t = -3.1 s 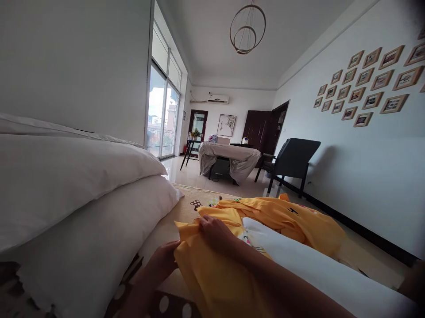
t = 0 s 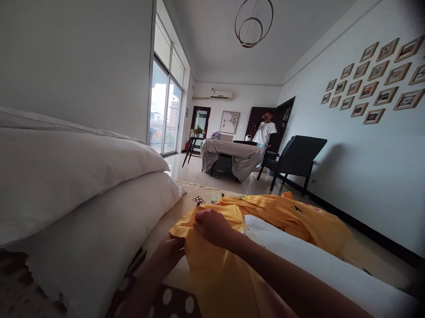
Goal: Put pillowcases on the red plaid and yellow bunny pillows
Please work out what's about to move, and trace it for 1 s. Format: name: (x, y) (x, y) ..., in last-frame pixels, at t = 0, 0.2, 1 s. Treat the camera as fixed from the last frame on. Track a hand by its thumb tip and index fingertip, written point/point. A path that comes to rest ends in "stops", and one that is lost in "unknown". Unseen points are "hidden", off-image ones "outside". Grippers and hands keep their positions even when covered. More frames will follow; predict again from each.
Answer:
white pillow: (312, 268) (317, 270) (321, 271)
left hand: (189, 240)/(192, 231) (193, 240)/(196, 230) (182, 254)/(179, 255)
right hand: (196, 223)/(197, 225) (195, 240)/(196, 244) (195, 239)/(199, 241)

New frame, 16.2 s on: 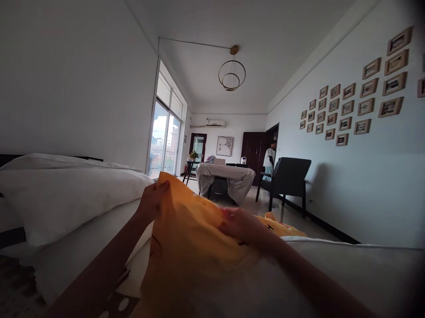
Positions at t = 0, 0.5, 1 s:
yellow bunny pillowcase: (189, 247) (198, 243) (196, 251)
left hand: (173, 182)/(170, 191) (178, 202)/(181, 201) (189, 211)/(182, 216)
right hand: (218, 224)/(226, 225) (230, 209)/(240, 218) (240, 216)/(243, 225)

